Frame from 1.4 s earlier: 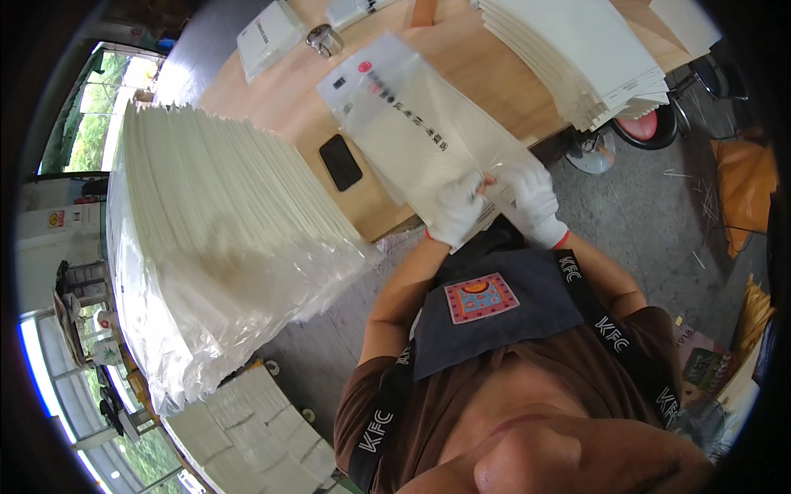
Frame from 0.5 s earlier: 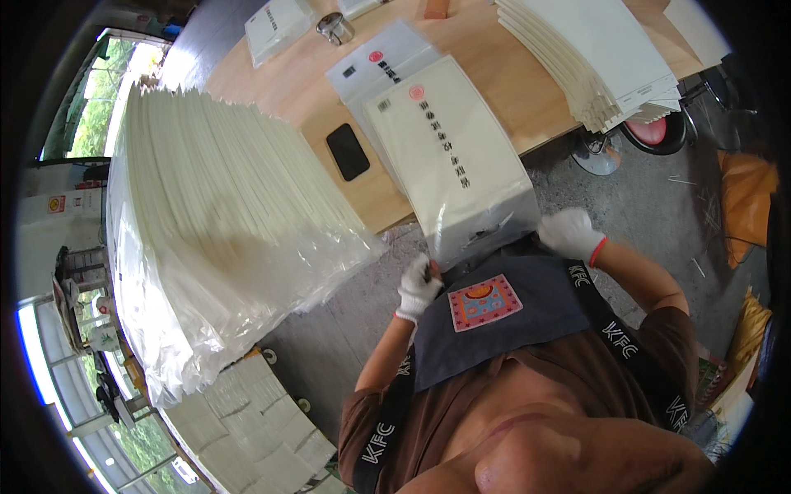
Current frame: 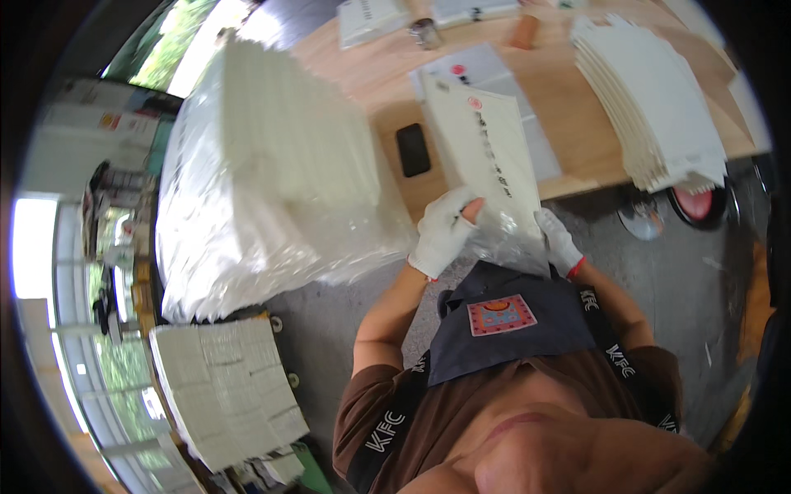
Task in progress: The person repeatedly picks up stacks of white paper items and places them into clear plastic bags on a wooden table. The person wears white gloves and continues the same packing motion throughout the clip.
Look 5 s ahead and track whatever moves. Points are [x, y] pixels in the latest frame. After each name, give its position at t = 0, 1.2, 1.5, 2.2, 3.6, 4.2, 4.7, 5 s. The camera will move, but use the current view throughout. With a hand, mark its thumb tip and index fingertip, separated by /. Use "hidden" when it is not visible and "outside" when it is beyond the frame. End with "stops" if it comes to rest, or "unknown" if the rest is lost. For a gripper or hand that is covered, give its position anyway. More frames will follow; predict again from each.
clear printed plastic bag: [482, 74] [482, 74] [502, 125] [547, 126] [616, 148] [567, 155] [602, 143] [539, 142]
bundle of white paper sheets: [661, 99] [661, 99] [661, 99] [661, 99] [602, 152] [606, 148] [548, 181] [529, 154]
left hand: [478, 206]/[471, 210] [500, 173]/[495, 161] [496, 158]/[492, 159] [529, 131]/[533, 122] [549, 134]/[561, 135] [512, 97]/[521, 84] [533, 245]/[552, 241] [584, 212]/[601, 207]
right hand: [539, 211]/[525, 209] [514, 231]/[514, 242] [529, 222]/[525, 233] [543, 155]/[537, 152] [651, 194]/[643, 180] [614, 212]/[620, 200] [571, 186]/[560, 184] [525, 189]/[525, 176]

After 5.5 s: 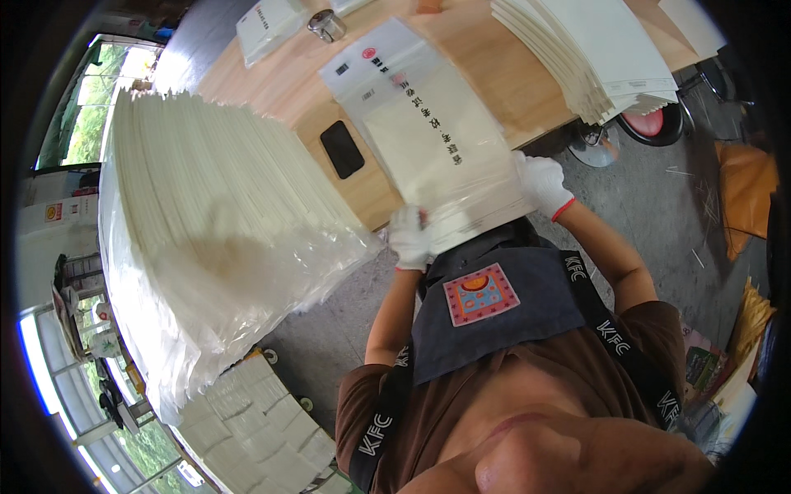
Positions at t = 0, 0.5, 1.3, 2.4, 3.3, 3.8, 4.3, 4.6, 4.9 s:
clear printed plastic bag: [439, 138] [441, 149] [423, 153] hidden hidden hidden hidden hidden hidden
bundle of white paper sheets: [447, 158] [441, 146] [415, 138] hidden hidden hidden hidden hidden hidden
clear printed plastic bag: [368, 68] [368, 68] [368, 68] [368, 68] [409, 97] [417, 94] [438, 103] [467, 109] [454, 117]
bundle of white paper sheets: [608, 43] [608, 43] [608, 43] [608, 43] [608, 43] [608, 43] [608, 43] [608, 43] [587, 86]
left hand: [425, 213]/[422, 211] [424, 242]/[421, 244] [420, 211]/[415, 215] [425, 211]/[411, 197] [427, 118]/[428, 123] [481, 109]/[481, 96] [484, 130]/[488, 122] [534, 100]/[535, 90] [531, 95]/[530, 87]
right hand: [522, 172]/[524, 162] [528, 199]/[535, 198] [484, 189]/[469, 182] [420, 309]/[410, 280] [435, 128]/[438, 140] [475, 138]/[473, 131] [535, 127]/[535, 113] [603, 93]/[607, 84] [568, 157]/[570, 132]

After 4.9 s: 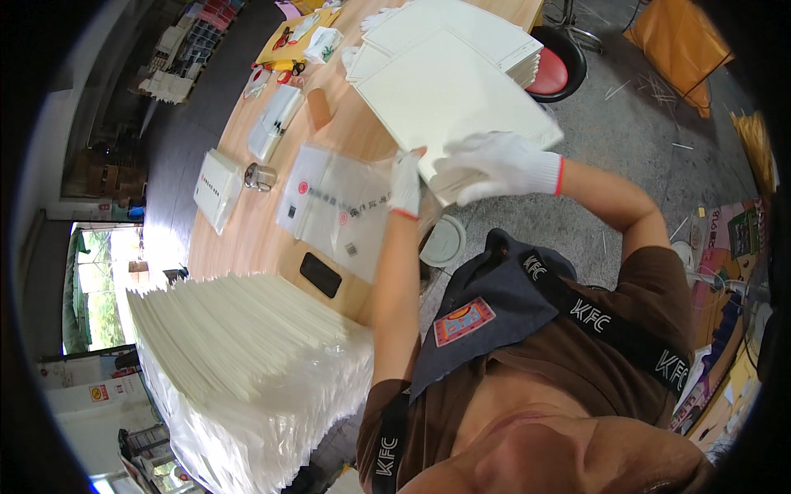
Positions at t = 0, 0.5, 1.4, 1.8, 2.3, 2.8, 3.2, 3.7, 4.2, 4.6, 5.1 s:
clear printed plastic bag: [368, 216] [368, 215] [328, 217] [352, 236] [378, 259] [375, 241] [330, 258] [151, 411] hidden hidden hidden
bundle of white paper sheets: [455, 109] [430, 141] [371, 224] [371, 250] [382, 257] [369, 235] [312, 260] [131, 401] hidden hidden hidden
clear printed plastic bag: [309, 185] [309, 185] [309, 185] [309, 185] [309, 185] [309, 185] [309, 185] [309, 185] [309, 185] [323, 231] [329, 226]
left hand: [423, 149]/[421, 142] [471, 205]/[430, 158] [422, 228]/[427, 198] [437, 258]/[436, 246] [431, 330]/[426, 338] [429, 333]/[424, 334] [358, 289]/[357, 295] outside [397, 331]/[389, 328] [388, 229]/[385, 229] [322, 219]/[322, 217]
right hand: [466, 188]/[458, 164] [448, 165]/[453, 156] [393, 222]/[384, 211] [433, 216]/[417, 197] [496, 248]/[506, 241] [504, 230]/[510, 227] [418, 236]/[411, 244] [157, 365]/[186, 354] [374, 266]/[390, 275] [440, 250]/[447, 259] [373, 213]/[384, 216]

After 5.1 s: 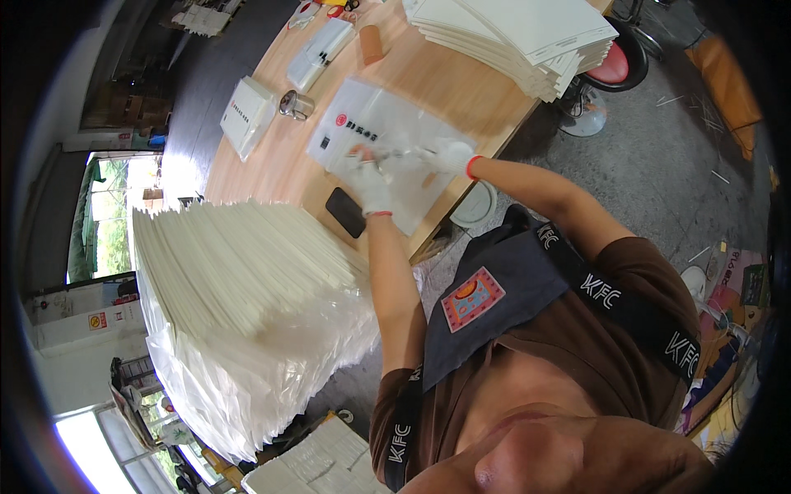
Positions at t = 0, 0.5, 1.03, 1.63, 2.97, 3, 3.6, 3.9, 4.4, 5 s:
clear printed plastic bag: [389, 148] [409, 141] [399, 150] [401, 143] [391, 162] [390, 168] [419, 203] [414, 186] [365, 198] [177, 321]
bundle of white paper sheets: [525, 20] [525, 20] [525, 20] [516, 109] [422, 179] [421, 182] [434, 199] [419, 175] [362, 189] [156, 315]
left hand: [364, 149]/[365, 148] [499, 170]/[505, 158] [459, 131]/[458, 124] [470, 141]/[473, 133] [456, 182]/[456, 169] [462, 191]/[461, 179] [466, 295]/[460, 297] [455, 287]/[450, 283] [416, 239]/[411, 243] [190, 428]/[190, 431]
right hand: [420, 154]/[430, 159] [431, 177]/[432, 167] [539, 64]/[541, 48] [555, 110]/[546, 98] [470, 199]/[463, 179] [475, 193]/[467, 173] [545, 231]/[552, 225] [548, 212]/[555, 208] [468, 191]/[457, 195] [161, 287]/[191, 279]

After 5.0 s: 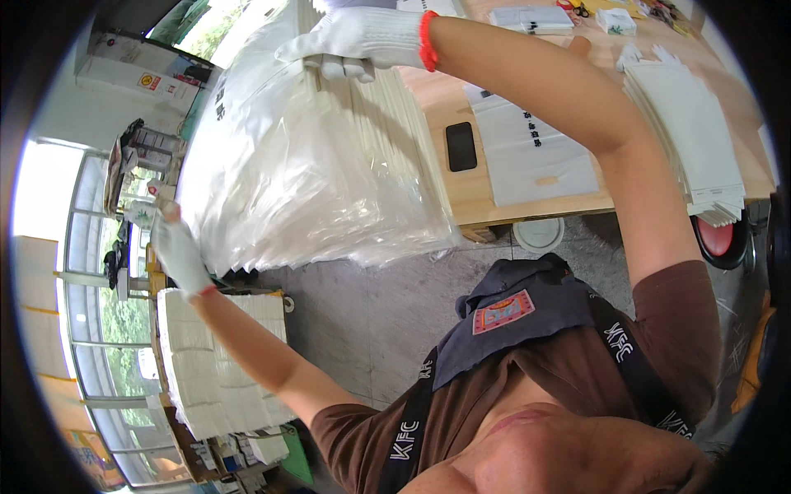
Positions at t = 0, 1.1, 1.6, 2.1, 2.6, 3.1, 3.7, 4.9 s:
clear printed plastic bag: [531, 146] [529, 130] [539, 129] [551, 141] [562, 138] [552, 135] [548, 142] [528, 161]
bundle of white paper sheets: [692, 130] [692, 130] [692, 130] [692, 130] [692, 130] [636, 176] [584, 164] [537, 187]
left hand: [166, 220]/[162, 225] [533, 154]/[532, 158] [555, 142]/[561, 134] [580, 192]/[583, 182] [641, 170]/[645, 168] [596, 193]/[597, 186] [540, 141]/[541, 102] [544, 238]/[549, 231]
right hand: [280, 63]/[311, 80] [545, 171]/[537, 180] [564, 196]/[563, 181] [596, 208]/[599, 200] [686, 193]/[690, 186] [647, 212]/[643, 196] [620, 219]/[623, 211] [587, 210]/[597, 188]

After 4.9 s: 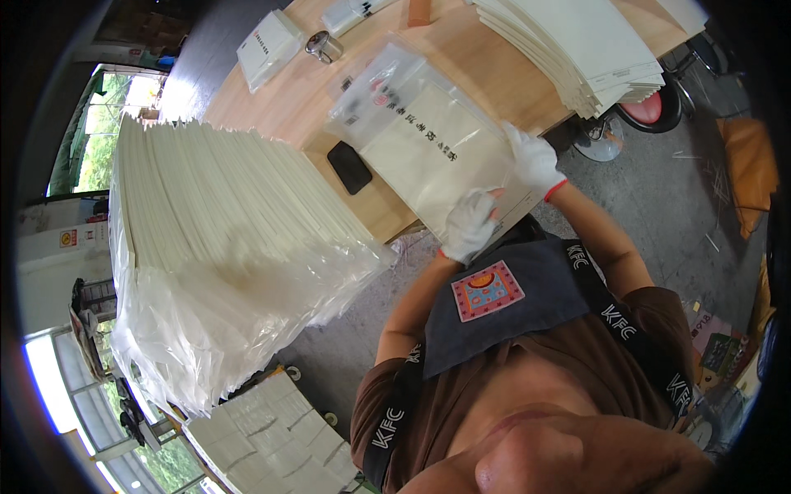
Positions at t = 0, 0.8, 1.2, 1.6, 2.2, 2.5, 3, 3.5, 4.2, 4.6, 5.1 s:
clear printed plastic bag: [426, 142] [443, 158] [439, 152] [191, 269] hidden hidden hidden hidden hidden hidden hidden
bundle of white paper sheets: [447, 163] [437, 148] [430, 140] [145, 258] hidden hidden hidden hidden hidden hidden hidden
clear printed plastic bag: hidden [372, 79] [372, 79] [372, 79] [372, 79] [372, 79] [413, 120] [406, 119] [443, 112] [443, 105] [463, 92]
left hand: [479, 205]/[480, 196] [438, 262]/[433, 265] [432, 214]/[425, 226] [160, 408]/[136, 404] [288, 362]/[257, 359] [445, 165]/[432, 161] [450, 151]/[440, 151] [423, 111]/[426, 116] [524, 151]/[542, 134] [482, 128]/[480, 119] [547, 75]/[555, 80]
right hand: [509, 156]/[510, 131] [544, 208]/[554, 212] [511, 170]/[507, 175] [306, 130]/[292, 140] [223, 288]/[225, 268] [411, 319]/[406, 301] [434, 328]/[428, 309] [432, 122]/[435, 131] [479, 150]/[480, 150] [550, 121]/[552, 109] [594, 84]/[599, 81]

